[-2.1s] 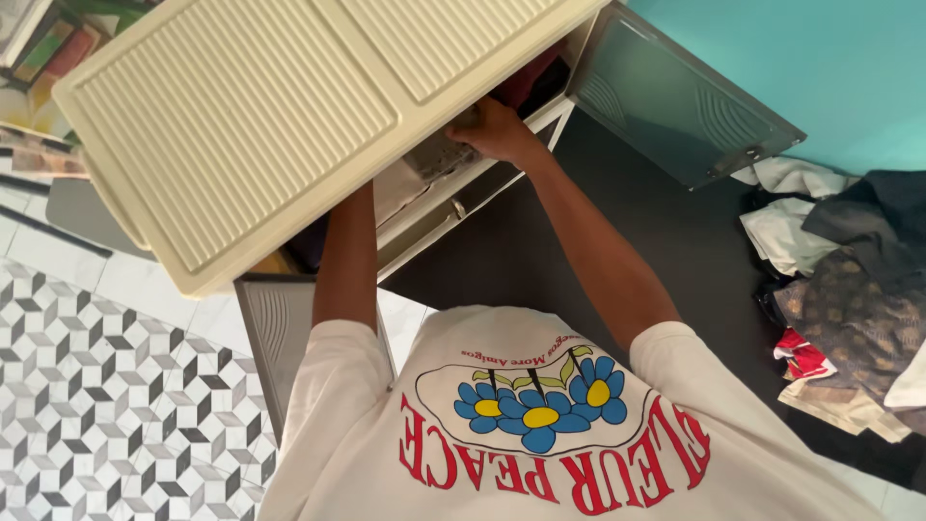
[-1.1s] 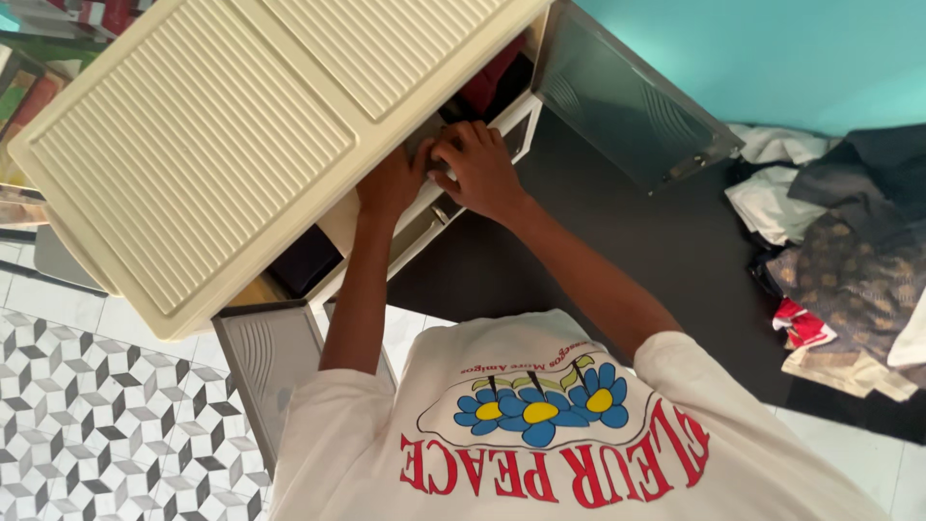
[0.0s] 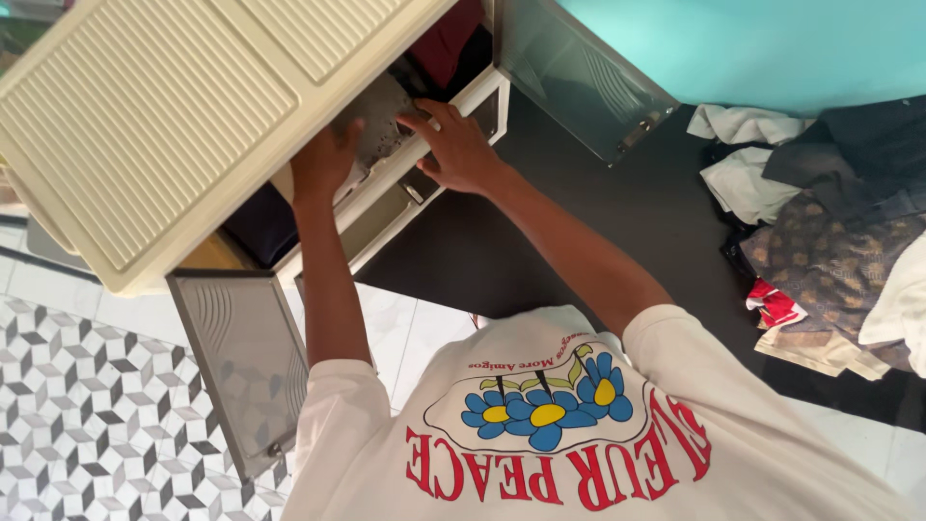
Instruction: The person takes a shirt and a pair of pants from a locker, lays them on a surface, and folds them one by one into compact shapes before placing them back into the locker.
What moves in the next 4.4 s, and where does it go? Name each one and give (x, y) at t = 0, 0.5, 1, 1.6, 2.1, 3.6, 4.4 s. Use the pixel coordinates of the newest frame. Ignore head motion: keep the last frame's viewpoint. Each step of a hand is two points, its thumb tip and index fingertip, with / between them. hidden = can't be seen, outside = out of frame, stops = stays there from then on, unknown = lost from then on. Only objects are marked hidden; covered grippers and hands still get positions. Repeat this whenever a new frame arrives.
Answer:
white collared shirt: (900, 304) (900, 304) (900, 304) (900, 304) (900, 304) (662, 270) (615, 273)
folded grey garment: (376, 119) (368, 122) (320, 121) stops
left hand: (363, 125)/(332, 103) (398, 136)/(350, 101) (561, 288)/(558, 252) (697, 335)/(713, 303) (805, 301)/(842, 271) (520, 240)/(504, 235) (564, 307)/(542, 284)
right hand: (418, 166)/(401, 117) (448, 189)/(441, 134) (577, 293)/(583, 255) (745, 355)/(769, 332) (863, 315)/(903, 295) (696, 320)/(693, 293) (759, 246)/(757, 249)

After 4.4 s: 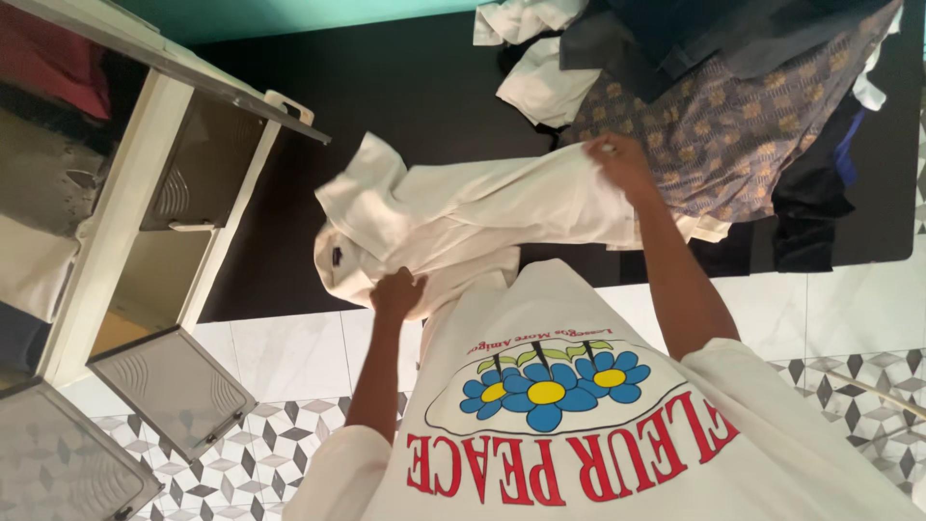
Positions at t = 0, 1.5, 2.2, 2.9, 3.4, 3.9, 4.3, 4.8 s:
white collared shirt: (470, 214) (438, 159) (425, 183) (448, 187) (466, 167) (445, 163) (443, 177) (436, 184)
left hand: (423, 271)/(396, 252) (403, 280)/(405, 285) (336, 324)/(306, 326) (343, 106)/(325, 77) (353, 7)/outside (414, 294)/(398, 266) (368, 322)/(350, 321) (404, 350)/(410, 349)
right hand: (585, 154)/(587, 155) (555, 201)/(576, 183) (592, 250)/(610, 235) (515, 101)/(521, 84) outside (514, 248)/(512, 218) (593, 257)/(615, 235) (613, 258)/(618, 261)

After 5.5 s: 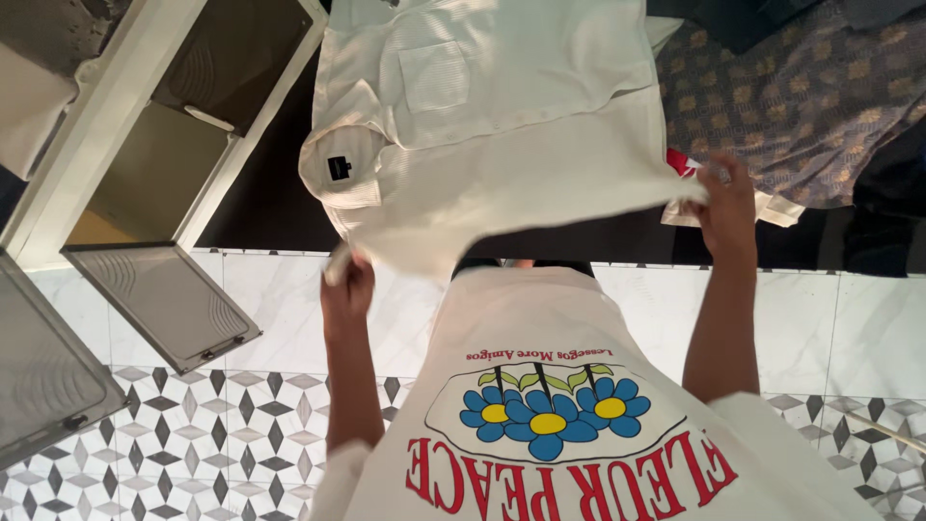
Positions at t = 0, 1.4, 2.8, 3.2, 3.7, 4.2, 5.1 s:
left hand: (343, 247)/(354, 241) (381, 199)/(381, 162) (340, 196)/(309, 199) (333, 244)/(331, 247) (365, 188)/(341, 186) (335, 157)/(328, 157) (328, 237)/(328, 244)
right hand: (700, 168)/(707, 157) (609, 196)/(624, 161) (629, 195)/(655, 177) (640, 213)/(659, 213) (547, 181)/(557, 156) (618, 140)/(633, 135) (622, 200)/(639, 195)

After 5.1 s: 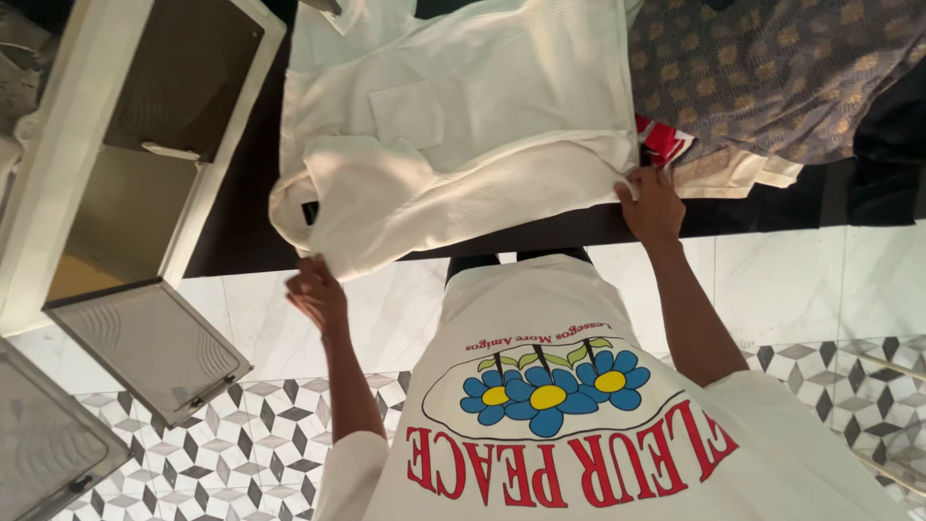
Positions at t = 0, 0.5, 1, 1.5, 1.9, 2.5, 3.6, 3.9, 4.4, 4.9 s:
white collared shirt: (456, 130) (462, 143) (466, 133) (471, 119) (476, 119) (473, 122) (475, 138) stops
left hand: (321, 255)/(321, 261) (319, 226)/(307, 234) (324, 149)/(312, 149) (381, 124)/(359, 87) (414, 159)/(417, 144) (379, 125)/(344, 75) (320, 234)/(333, 225) (397, 208)/(366, 182) (393, 203)/(361, 176) (392, 131)/(371, 94)
right hand: (618, 186)/(635, 179) (624, 181)/(634, 171) (603, 161)/(619, 149) (602, 151)/(618, 119) (580, 184)/(582, 155) (576, 148)/(581, 121) (460, 236)/(445, 218) (578, 160)/(580, 129) (620, 157)/(629, 146) (607, 119)/(619, 87)

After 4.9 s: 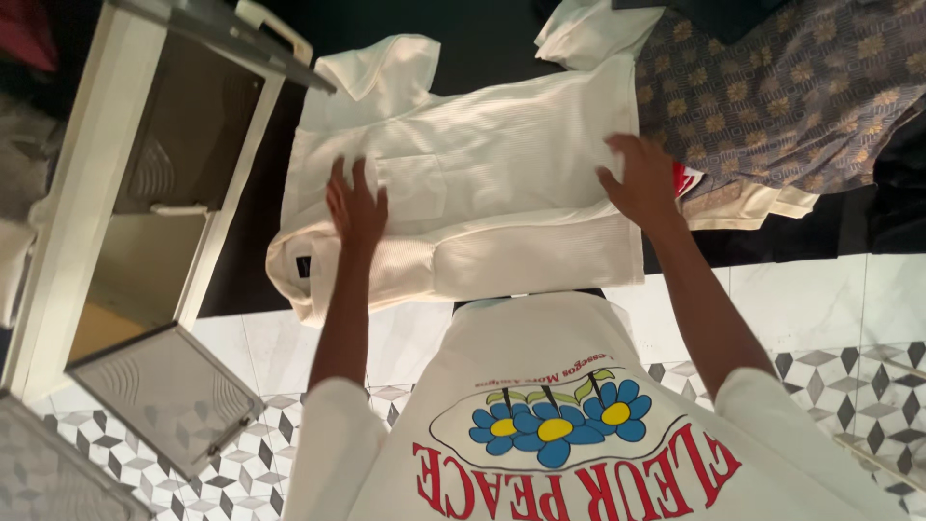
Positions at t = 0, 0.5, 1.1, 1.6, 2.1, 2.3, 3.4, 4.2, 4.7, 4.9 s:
white collared shirt: (463, 191) (470, 192) (454, 248) (446, 254) (448, 240) (455, 201) (451, 155) (452, 156) (454, 146) (448, 146)
left hand: (383, 189)/(360, 157) (353, 73)/(336, 47) (257, 276)/(259, 267) (305, 281)/(291, 283) (355, 229)/(309, 233) (389, 165)/(344, 151) (326, 155)/(325, 165) (307, 160)/(305, 172) (291, 151)/(296, 155) (329, 79)/(312, 76)
right hand: (600, 173)/(611, 141) (617, 95)/(623, 68) (643, 213)/(648, 201) (603, 257)/(614, 236) (594, 236)/(614, 207) (602, 246)/(629, 223) (574, 245)/(587, 217) (578, 249)/(590, 219) (561, 243)/(569, 214) (562, 240)/(571, 213)

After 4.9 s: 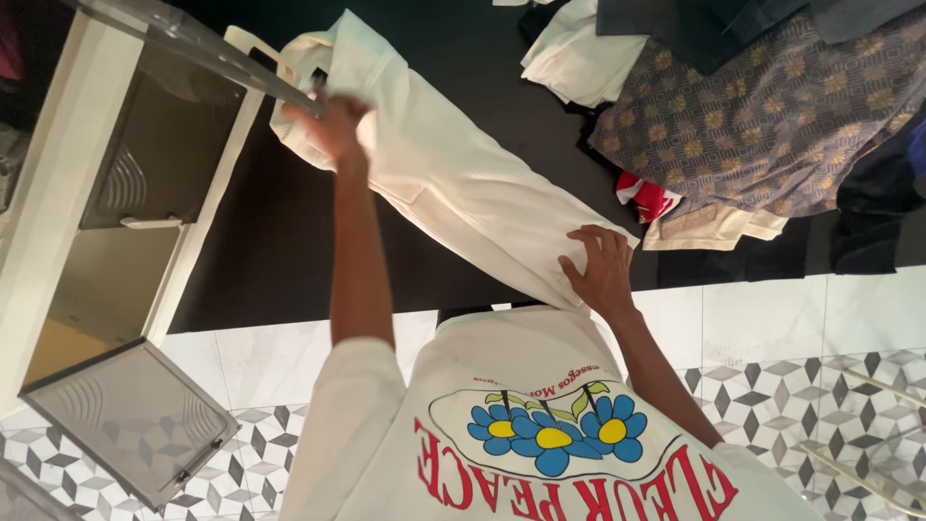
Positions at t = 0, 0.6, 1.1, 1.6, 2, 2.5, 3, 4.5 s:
white collared shirt: (449, 166) (449, 171) (442, 180) (442, 184) (440, 167) (434, 154) (422, 182) (427, 212)
left hand: (323, 93)/(304, 89) (359, 109)/(315, 105) (296, 112)/(271, 106) (332, 137)/(288, 133) (377, 105)/(329, 84) (461, 219)/(440, 186) (472, 318)/(496, 293) (442, 364)/(447, 340)
right hand: (562, 263)/(572, 236) (534, 284)/(541, 266) (551, 299)/(552, 289) (565, 320)/(561, 307) (565, 291)/(569, 269) (554, 277)/(561, 255) (554, 312)/(541, 282) (537, 340)/(526, 332)

